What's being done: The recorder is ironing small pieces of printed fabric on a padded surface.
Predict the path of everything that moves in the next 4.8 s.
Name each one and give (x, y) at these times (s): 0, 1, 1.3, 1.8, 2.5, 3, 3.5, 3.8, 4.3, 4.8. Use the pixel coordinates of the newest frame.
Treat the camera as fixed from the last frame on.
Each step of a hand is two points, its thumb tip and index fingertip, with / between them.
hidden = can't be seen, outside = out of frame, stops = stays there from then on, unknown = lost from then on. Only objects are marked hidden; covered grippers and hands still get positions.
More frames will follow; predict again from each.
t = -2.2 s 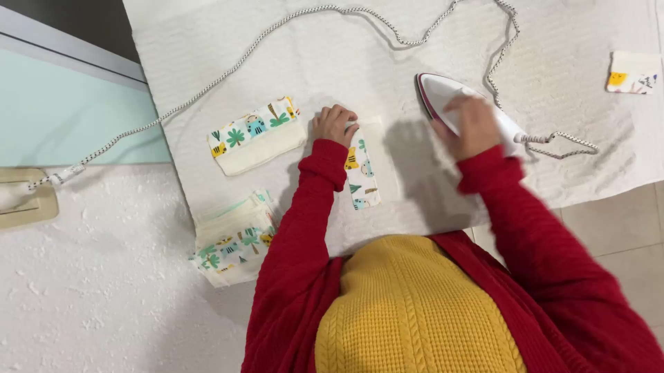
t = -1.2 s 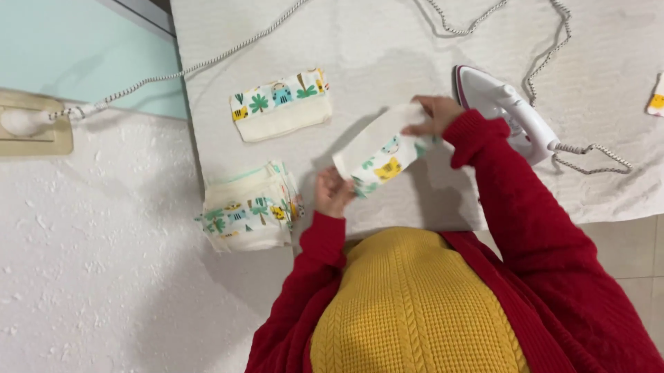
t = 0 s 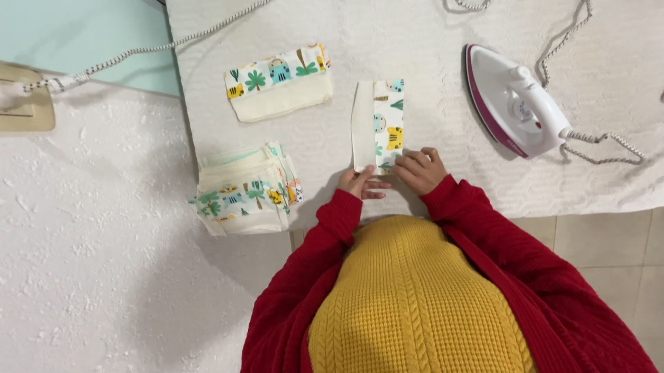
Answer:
white and magenta iron: (516, 102) (516, 102) (516, 102) (516, 102) (516, 102) (516, 102) (516, 102) (502, 95) (445, 111) (453, 106)
cream fabric piece with animal print: (379, 126) (382, 149) stops
left hand: (371, 166)/(376, 165) (367, 116)/(361, 103) (365, 108)/(363, 104) (356, 115)/(362, 105) (349, 125)/(360, 107) (389, 142)/(387, 105) (388, 138)/(385, 104) (389, 138)/(386, 103) (379, 136)/(368, 108) (364, 115)/(372, 97)
right hand: (401, 169)/(397, 167) (372, 117)/(378, 96) (388, 109)/(392, 103) (400, 106)/(396, 105) (404, 107)/(398, 105) (425, 99)/(419, 93) (480, 73)/(493, 52) (493, 91)/(519, 95) (434, 120)/(465, 103) (446, 116)/(474, 100)

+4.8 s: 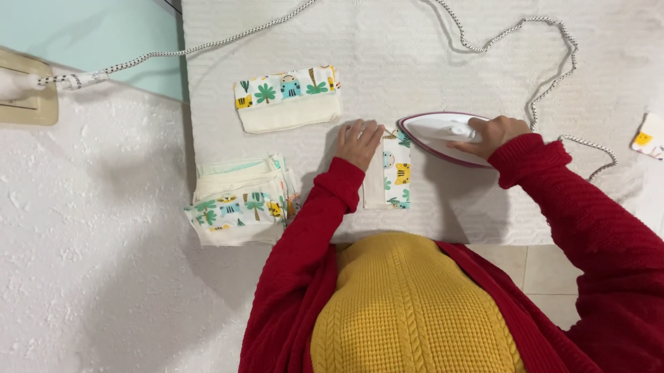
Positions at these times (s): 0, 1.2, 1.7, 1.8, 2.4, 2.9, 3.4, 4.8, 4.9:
white and magenta iron: (455, 139) (458, 137) (449, 132) (447, 132) (435, 128) (423, 127) (404, 126) (451, 126) (458, 126)
left hand: (370, 141)/(380, 125) (379, 137)/(392, 135) (375, 139)/(381, 134) (375, 140)/(382, 133) (359, 139)/(365, 135) (353, 140)/(359, 136) (325, 159)/(325, 155) (352, 145)/(360, 129) (354, 145)/(359, 129)
right hand: (449, 147)/(474, 135) (455, 150)/(476, 135) (447, 146)/(468, 129) (444, 146)/(464, 128) (429, 143)/(448, 123) (416, 141)/(437, 124) (384, 142)/(410, 124) (434, 129)/(463, 122) (440, 127)/(470, 119)

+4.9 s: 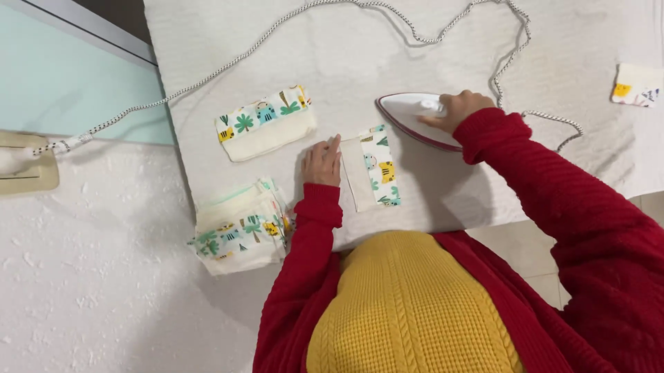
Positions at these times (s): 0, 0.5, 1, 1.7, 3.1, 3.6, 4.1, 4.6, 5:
white and magenta iron: (428, 119) (384, 132) (367, 133) (368, 119) (365, 118) (373, 122) (408, 129) (453, 134) (461, 142)
left hand: (337, 154)/(339, 138) (337, 154)/(336, 149) (356, 145)/(354, 132) (418, 97)/(427, 95) (411, 100)/(419, 97) (341, 151)/(333, 130) (345, 158)/(338, 142) (353, 133)/(347, 132) (351, 128)/(345, 126)
right hand: (417, 122)/(447, 109) (374, 144)/(399, 127) (362, 149)/(383, 130) (383, 136)/(388, 139) (378, 130)/(385, 128) (370, 138)/(392, 124) (399, 131)/(428, 130) (439, 137)/(465, 117) (383, 162)/(392, 141)

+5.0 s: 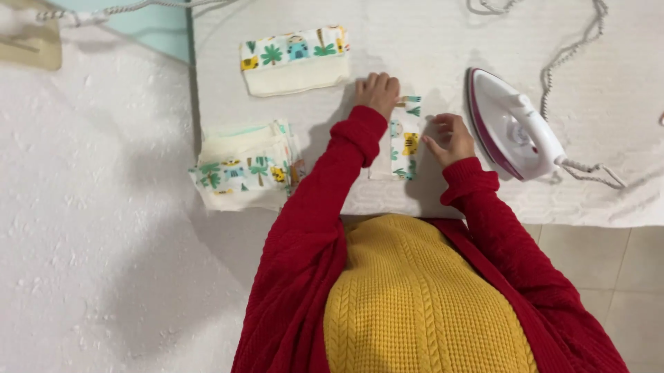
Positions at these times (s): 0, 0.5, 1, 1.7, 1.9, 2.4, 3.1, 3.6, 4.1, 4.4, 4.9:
white and magenta iron: (516, 124) (516, 124) (516, 124) (516, 124) (516, 124) (516, 124) (516, 124) (516, 124) (516, 124) (501, 139) (421, 174)
cream fabric piece with animal print: (394, 140) (286, 153) (251, 183) (242, 192) (246, 184) (255, 179) stops
cream fabric piece with animal print: (296, 61) (296, 61) (298, 63) (296, 80) (302, 77) (335, 66) (424, 170) (404, 138) (405, 139) (404, 146) (414, 129)
left hand: (399, 96)/(393, 92) (239, 160)/(227, 146) (253, 175)/(236, 162) (269, 160)/(257, 147) (276, 159)/(266, 146) (312, 128)/(282, 99) (386, 128)/(386, 105) (380, 100)/(375, 81) (390, 182)/(384, 164) (380, 187)/(372, 170) (333, 162)/(332, 162)
right hand: (423, 138)/(438, 119) (328, 163)/(319, 130) (287, 96)/(285, 85) (278, 112)/(279, 99) (282, 101)/(282, 99) (301, 81)/(304, 75) (429, 138)/(429, 128) (414, 175)/(427, 158) (439, 172)/(444, 164) (500, 133)/(528, 126) (408, 195)/(422, 175)

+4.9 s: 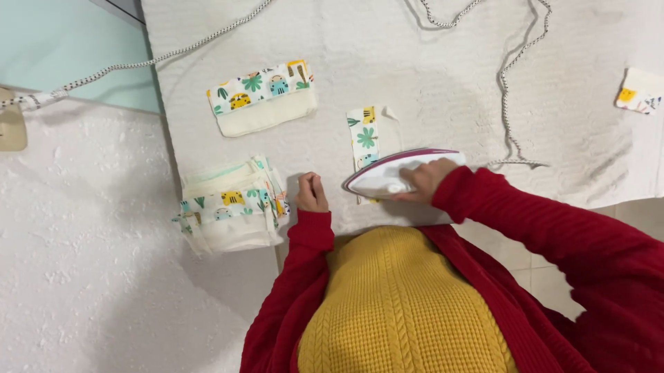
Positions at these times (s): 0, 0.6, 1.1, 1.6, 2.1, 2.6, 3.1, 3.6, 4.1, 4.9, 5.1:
white and magenta iron: (403, 177) (392, 106) (394, 158) (398, 169) (441, 103) (479, 94) stops
left hand: (316, 177)/(315, 177) (311, 178)/(314, 179) (310, 177)/(315, 176) (309, 177)/(314, 176) (349, 124)/(344, 106) (360, 117)/(355, 111) (360, 119)/(360, 110) (354, 131)/(361, 111) (385, 154)/(373, 121) (382, 148)/(374, 119) (383, 147)/(373, 119)
right hand: (392, 201)/(404, 178) (385, 111)/(409, 101) (385, 175)/(406, 163) (389, 182)/(405, 171) (432, 96)/(457, 96) (387, 111)/(384, 93) (377, 115)/(381, 112) (383, 117)/(379, 113) (386, 115)/(381, 111) (398, 114)/(394, 111) (399, 115)/(395, 113)

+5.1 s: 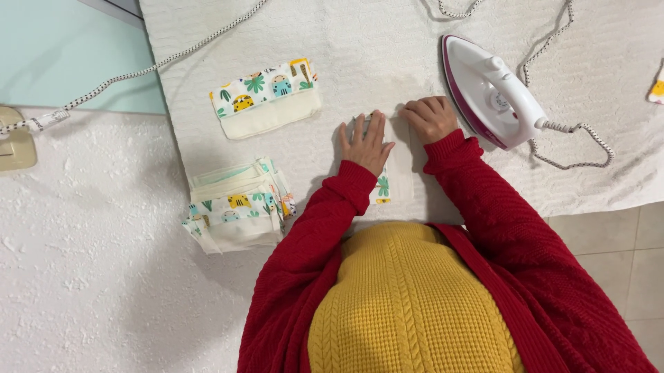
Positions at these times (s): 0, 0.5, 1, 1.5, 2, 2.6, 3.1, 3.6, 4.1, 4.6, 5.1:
white and magenta iron: (493, 92) (493, 92) (491, 91) (458, 123) (448, 118) (402, 107) (384, 108) (378, 110) stops
left hand: (392, 144)/(381, 115) (398, 147)/(391, 115) (401, 144)/(394, 113) (400, 144)/(390, 112) (396, 145)/(384, 118) (362, 152)/(348, 137) (332, 150)/(333, 152) stops
right hand: (408, 112)/(405, 110) (419, 119)/(408, 111) (480, 87)/(506, 87) (449, 134)/(480, 121) (439, 131)/(470, 118) (395, 122)/(421, 100) (376, 127)/(397, 102) (370, 125)/(394, 103) stops

